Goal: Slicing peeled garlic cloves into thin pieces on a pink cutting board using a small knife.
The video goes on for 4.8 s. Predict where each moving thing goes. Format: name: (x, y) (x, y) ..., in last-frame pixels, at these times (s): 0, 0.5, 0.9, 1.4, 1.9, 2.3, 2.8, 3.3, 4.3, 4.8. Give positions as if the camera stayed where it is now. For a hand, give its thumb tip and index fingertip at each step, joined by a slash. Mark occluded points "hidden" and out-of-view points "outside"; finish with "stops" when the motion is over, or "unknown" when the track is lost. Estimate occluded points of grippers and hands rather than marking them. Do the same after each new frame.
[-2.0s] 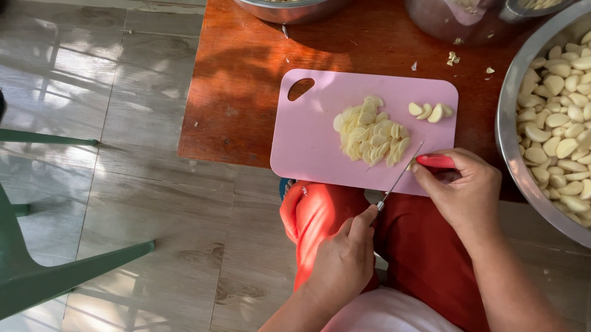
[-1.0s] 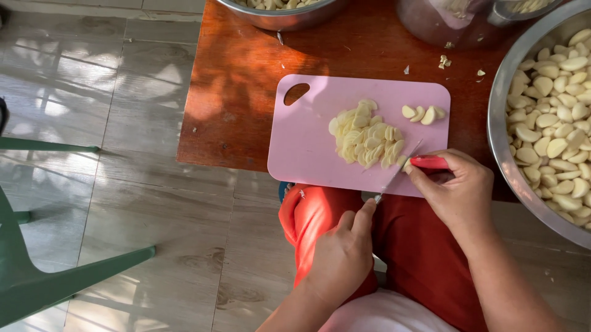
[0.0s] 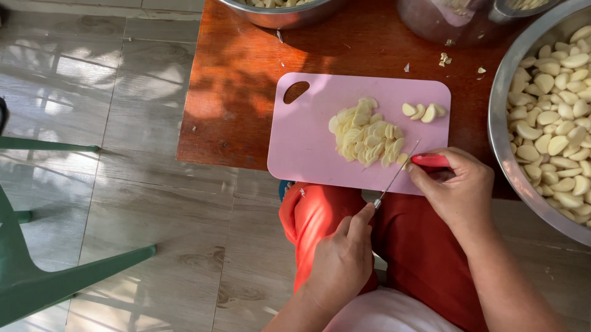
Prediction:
left hand: (366, 229)/(371, 206) (366, 228)/(370, 207) (370, 223)/(372, 202) (366, 225)/(370, 202) (366, 227)/(372, 204) (365, 227)/(370, 206) (370, 217)/(374, 195) (365, 228)/(369, 206) (363, 226)/(367, 202) (366, 228)/(371, 205)

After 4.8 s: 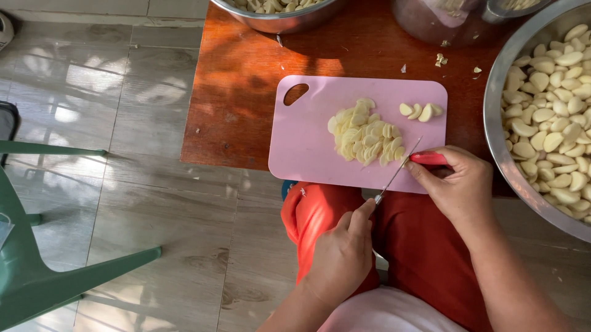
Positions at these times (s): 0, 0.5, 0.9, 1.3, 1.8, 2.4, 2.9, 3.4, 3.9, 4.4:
small knife with dark handle: (384, 190) (388, 185) (394, 177) (382, 186) (384, 190) (390, 184) (382, 187) (384, 190) (387, 187) (391, 181)
left hand: (366, 226)/(371, 202) (369, 220)/(373, 198) (365, 219)/(380, 187) (365, 219)/(367, 198) (363, 227)/(368, 203) (365, 223)/(375, 194) (364, 219)/(368, 197) (366, 224)/(369, 202) (368, 223)/(374, 198) (371, 218)/(379, 192)

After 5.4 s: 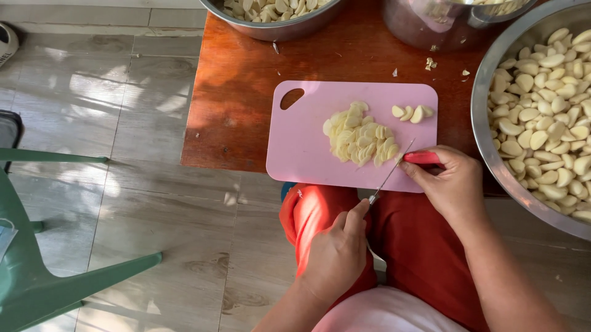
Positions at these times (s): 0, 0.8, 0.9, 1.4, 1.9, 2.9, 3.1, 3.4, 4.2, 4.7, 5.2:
small knife with dark handle: (379, 190) (388, 176) (387, 178) (368, 172) (364, 170) (366, 195) (363, 196) (377, 198) (358, 185) (376, 192) (382, 189)
peeled garlic clove: (401, 160) (400, 161) (400, 162) (402, 167) (403, 169) outside hidden hidden hidden hidden hidden
peeled garlic clove: (417, 114) (417, 114) (417, 114) (417, 114) (417, 114) (417, 114) (417, 114) (417, 114) (412, 121) (404, 160) (404, 159)
peeled garlic clove: (398, 112) (398, 112) (398, 112) (398, 112) (398, 112) (398, 112) (398, 112) (398, 112) (380, 116) (376, 112) (376, 112)
left hand: (360, 225)/(364, 203) (366, 216)/(375, 186) (362, 219)/(373, 188) (334, 197)/(352, 180) (337, 187)/(352, 170) (348, 214)/(352, 196) (346, 217)/(344, 195) (363, 217)/(362, 197) (349, 217)/(348, 197) (363, 224)/(363, 201) (370, 225)/(370, 202)
right hand: (402, 165)/(408, 158) (402, 164)/(408, 158) (401, 164)/(408, 157) (403, 165)/(411, 163) (405, 170)/(408, 166) outside outside (422, 102)/(414, 82) (417, 128)/(417, 111) (403, 169)/(410, 154) (405, 163)/(411, 151)

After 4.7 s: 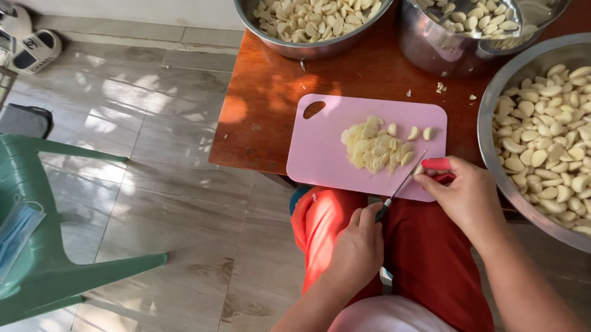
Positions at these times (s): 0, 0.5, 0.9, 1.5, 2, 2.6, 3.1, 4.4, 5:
left hand: (377, 226)/(378, 205) (384, 228)/(384, 207) (382, 224)/(382, 204) (381, 222)/(382, 202) (377, 230)/(384, 202) (372, 240)/(383, 201) (377, 222)/(383, 196) (371, 229)/(381, 201) (377, 219)/(381, 197)

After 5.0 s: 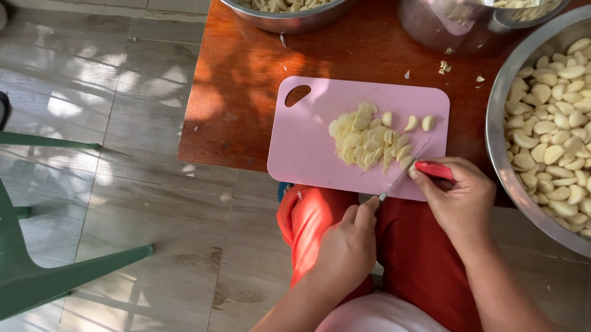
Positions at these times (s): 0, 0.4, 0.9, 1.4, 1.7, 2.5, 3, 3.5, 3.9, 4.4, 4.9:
small knife with dark handle: (390, 188) (391, 194) (394, 190) (401, 179) (384, 190) (391, 193) (396, 184) (398, 180) (387, 193) (387, 197) (391, 192)
left hand: (367, 224)/(372, 200) (360, 238)/(374, 206) (363, 234)/(378, 201) (372, 224)/(385, 189) (366, 221)/(368, 202) (361, 235)/(373, 205) (368, 227)/(379, 195) (369, 227)/(383, 190) (360, 230)/(371, 204) (361, 233)/(370, 208) (365, 232)/(374, 204)

